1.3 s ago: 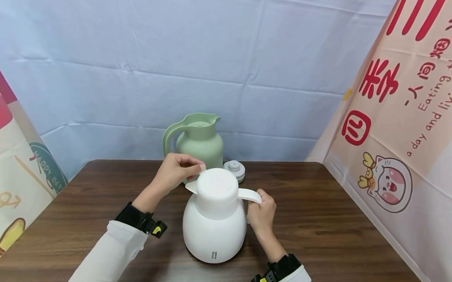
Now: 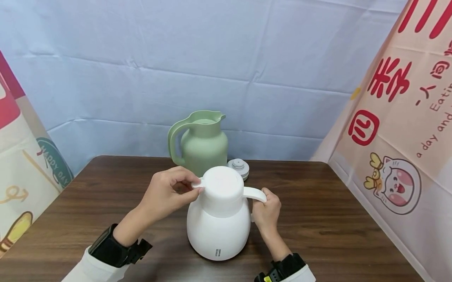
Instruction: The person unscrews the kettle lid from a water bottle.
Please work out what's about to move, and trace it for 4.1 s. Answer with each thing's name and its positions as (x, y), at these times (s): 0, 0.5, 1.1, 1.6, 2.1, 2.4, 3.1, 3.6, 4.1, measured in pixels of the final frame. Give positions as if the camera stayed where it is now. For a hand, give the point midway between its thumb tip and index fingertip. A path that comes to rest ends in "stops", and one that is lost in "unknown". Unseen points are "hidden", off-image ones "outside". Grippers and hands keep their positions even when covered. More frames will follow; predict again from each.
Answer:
white kettle lid with lever: (222, 182) (224, 182) (227, 180) (227, 183) (231, 182) (232, 180) (224, 184) (224, 185) (226, 176)
left hand: (205, 189) (216, 202) (231, 203) (247, 198) (254, 189) (251, 179) (241, 168) (243, 164) (244, 177)

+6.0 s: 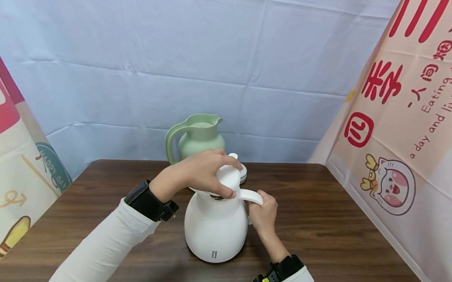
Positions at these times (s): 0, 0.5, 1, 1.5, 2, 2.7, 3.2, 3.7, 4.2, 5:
white kettle lid with lever: (223, 176) (212, 177) (194, 180) (174, 183) (162, 194) (152, 203) (149, 210) (149, 212) (147, 223) (164, 230)
left hand: (242, 183) (230, 183) (210, 185) (192, 188) (180, 195) (171, 204) (169, 208) (169, 210) (166, 218) (167, 221)

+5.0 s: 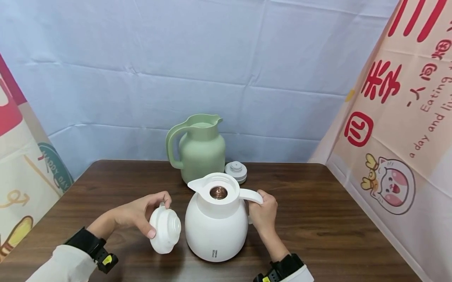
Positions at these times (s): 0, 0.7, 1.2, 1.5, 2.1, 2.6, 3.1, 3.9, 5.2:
white kettle lid with lever: (165, 230) (168, 215) (164, 207) (161, 202) (162, 204) (164, 206) (163, 213) (158, 225) (158, 238)
left hand: (167, 221) (164, 216) (160, 214) (158, 209) (158, 213) (160, 215) (161, 219) (157, 230) (158, 242)

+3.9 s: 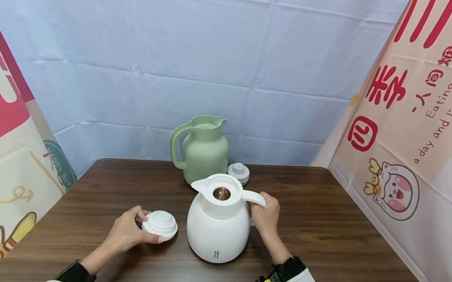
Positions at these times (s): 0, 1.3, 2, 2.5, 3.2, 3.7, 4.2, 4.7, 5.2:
white thermos kettle: (219, 222) (219, 222) (220, 220) (220, 216) (222, 217) (231, 222) (246, 224) (265, 219) (282, 213)
white kettle lid with lever: (160, 225) (160, 237) (160, 239) (162, 237) (163, 236) (173, 237) (191, 231) (214, 223) (233, 214)
left hand: (160, 229) (160, 241) (159, 243) (162, 243) (161, 241) (171, 241) (189, 237) (212, 228) (231, 219)
right hand: (261, 203) (262, 203) (263, 207) (257, 212) (258, 209) (270, 211) (287, 212) (308, 209) (326, 206)

